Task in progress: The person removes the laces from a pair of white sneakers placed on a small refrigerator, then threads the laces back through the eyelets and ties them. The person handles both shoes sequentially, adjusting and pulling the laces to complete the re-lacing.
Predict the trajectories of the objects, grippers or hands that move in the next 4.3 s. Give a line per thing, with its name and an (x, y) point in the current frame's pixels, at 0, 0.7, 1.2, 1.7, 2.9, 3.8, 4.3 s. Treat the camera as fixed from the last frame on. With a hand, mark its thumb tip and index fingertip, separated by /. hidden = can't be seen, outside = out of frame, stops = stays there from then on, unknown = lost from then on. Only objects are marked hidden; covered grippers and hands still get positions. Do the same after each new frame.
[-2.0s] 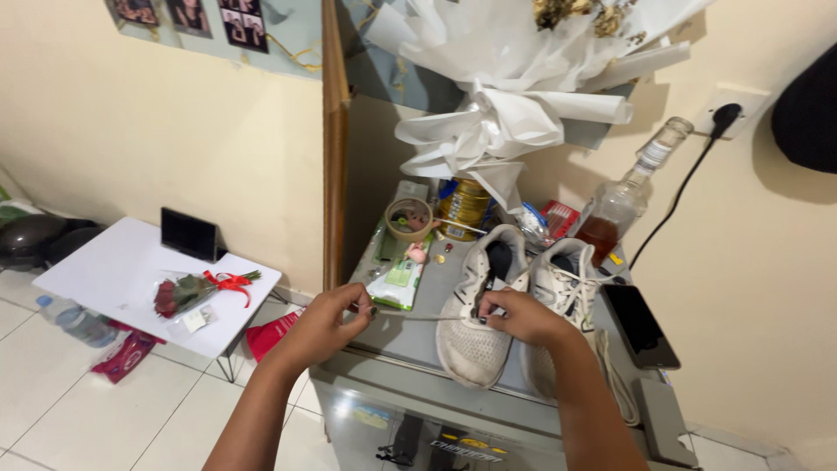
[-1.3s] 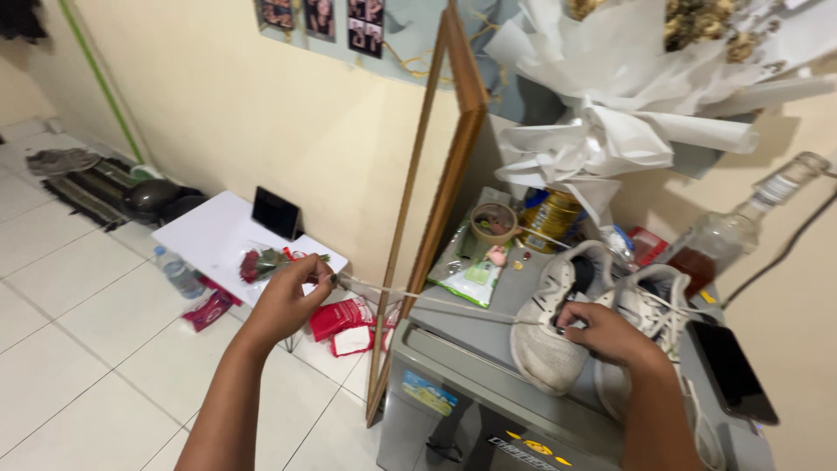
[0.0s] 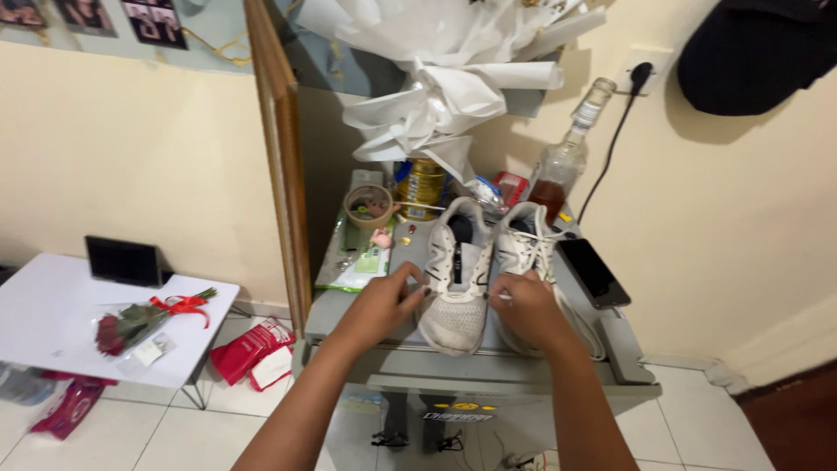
white shoelace: (455, 296) (443, 297) (385, 303) (374, 310) (492, 293) (458, 293) (460, 294)
left hand: (422, 297)/(413, 289) (420, 297)/(414, 298) (314, 309)/(304, 318) (282, 320)/(266, 324) (406, 286)/(398, 295) (433, 297)/(419, 298) (428, 287)/(435, 300)
right hand: (492, 299)/(495, 296) (466, 293)/(483, 291) (465, 293)/(480, 295) (469, 294)/(481, 301) (606, 268)/(598, 282) (479, 294)/(485, 288) (482, 297)/(485, 290)

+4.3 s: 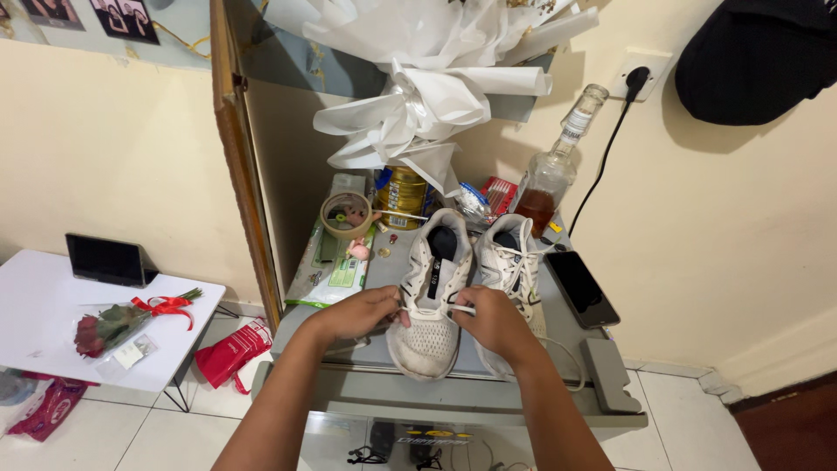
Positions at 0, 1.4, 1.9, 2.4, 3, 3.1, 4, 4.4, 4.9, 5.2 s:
white shoelace: (432, 311) (470, 338) outside outside hidden hidden (480, 424) (476, 406) (475, 396) (478, 380)
white sneaker: (430, 296) (442, 385) (442, 385) (442, 385) (442, 385) (442, 385) (442, 385) (437, 329) stops
left hand: (399, 303)/(406, 317) (456, 340)/(465, 326) outside unknown
right hand: (454, 316)/(459, 307) (487, 339)/(494, 351) outside unknown

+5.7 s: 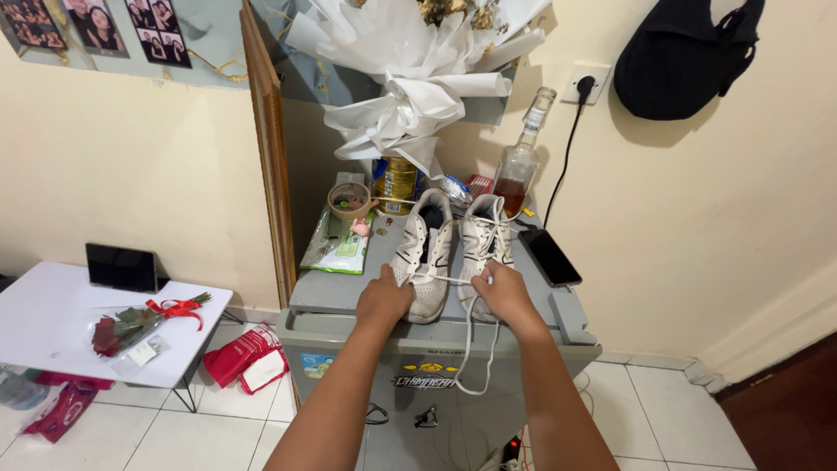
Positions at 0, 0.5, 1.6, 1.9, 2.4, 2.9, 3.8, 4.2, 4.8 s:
white shoelace: (467, 321) (471, 312) (446, 467) outside outside outside (453, 340) stops
white sneaker: (425, 259) (425, 263) (386, 462) (386, 462) (386, 462) (386, 462) (425, 267) stops
left hand: (409, 287)/(389, 277) (398, 273)/(386, 248) outside outside outside outside (413, 285)/(398, 280) (400, 278)/(393, 276) (385, 271)/(375, 274)
right hand: (475, 281)/(486, 283) (490, 277)/(471, 280) (476, 446)/(469, 444) outside outside outside (459, 283)/(465, 280) (428, 271)/(446, 272) (431, 271)/(444, 272)

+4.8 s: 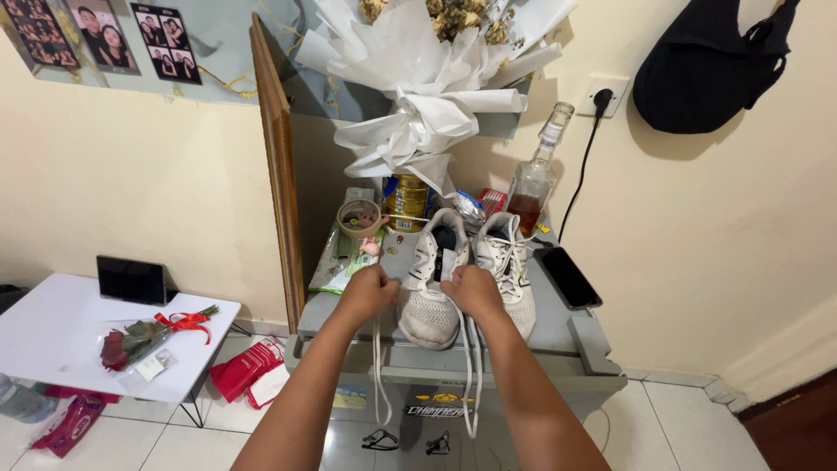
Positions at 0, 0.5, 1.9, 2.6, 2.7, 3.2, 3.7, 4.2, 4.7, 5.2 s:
white shoelace: (468, 360) (468, 364) hidden hidden hidden outside (458, 407) (460, 358) stops
white sneaker: (433, 283) (435, 295) outside (495, 440) (493, 424) (438, 290) stops
left hand: (395, 288)/(385, 291) (411, 278)/(415, 250) unknown
right hand: (442, 288)/(456, 288) (462, 283)/(466, 258) outside unknown

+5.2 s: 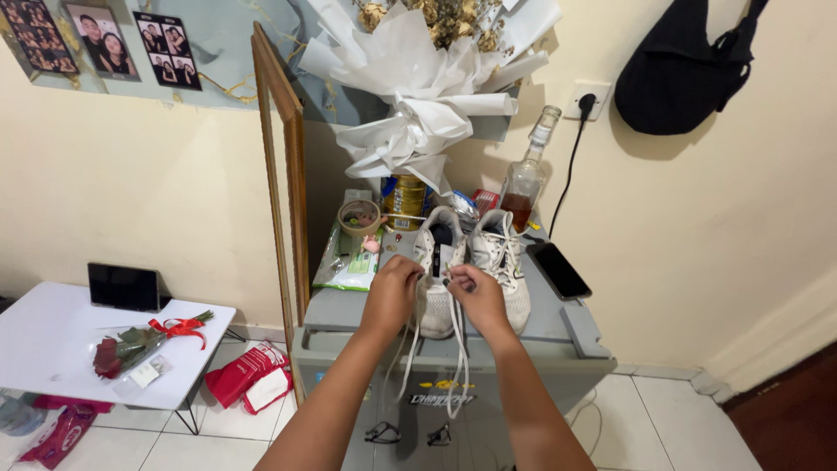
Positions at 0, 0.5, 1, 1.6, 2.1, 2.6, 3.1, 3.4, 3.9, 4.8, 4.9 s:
white shoelace: (455, 340) (450, 372) (449, 366) (504, 202) (527, 76) outside (507, 26) (493, 47) (538, 80) (447, 293) (444, 299)
left hand: (416, 275)/(418, 269) (443, 309)/(443, 299) (465, 284)/(469, 269) (523, 63)/(541, 16) outside (505, 74)/(531, 88) (475, 211)/(479, 222) (463, 226)/(467, 236) (491, 157)/(502, 161) (433, 250)/(432, 235) (429, 250)/(430, 239)
right hand: (448, 285)/(449, 273) (457, 309)/(457, 299) (472, 296)/(470, 283) (555, 42)/(541, 43) outside outside outside outside outside (447, 244)/(441, 243) (440, 262)/(435, 260)

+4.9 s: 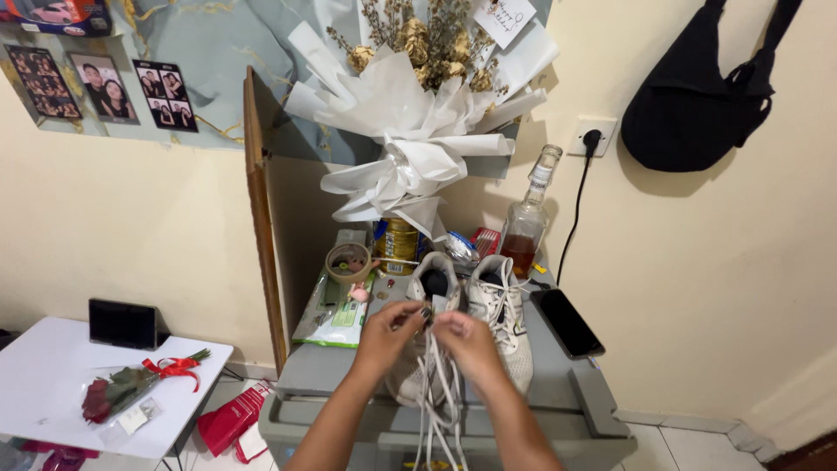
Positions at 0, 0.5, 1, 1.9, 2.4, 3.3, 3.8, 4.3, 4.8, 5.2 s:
white shoelace: (438, 373) (430, 388) (429, 381) (430, 386) (385, 332) (307, 339) (283, 344) (259, 349) (241, 352) (240, 355)
left hand: (422, 318)/(424, 304) (399, 325)/(401, 311) (402, 338)/(406, 324) (395, 327)/(393, 324) (328, 330)/(331, 329) (69, 359)/(59, 363) unknown

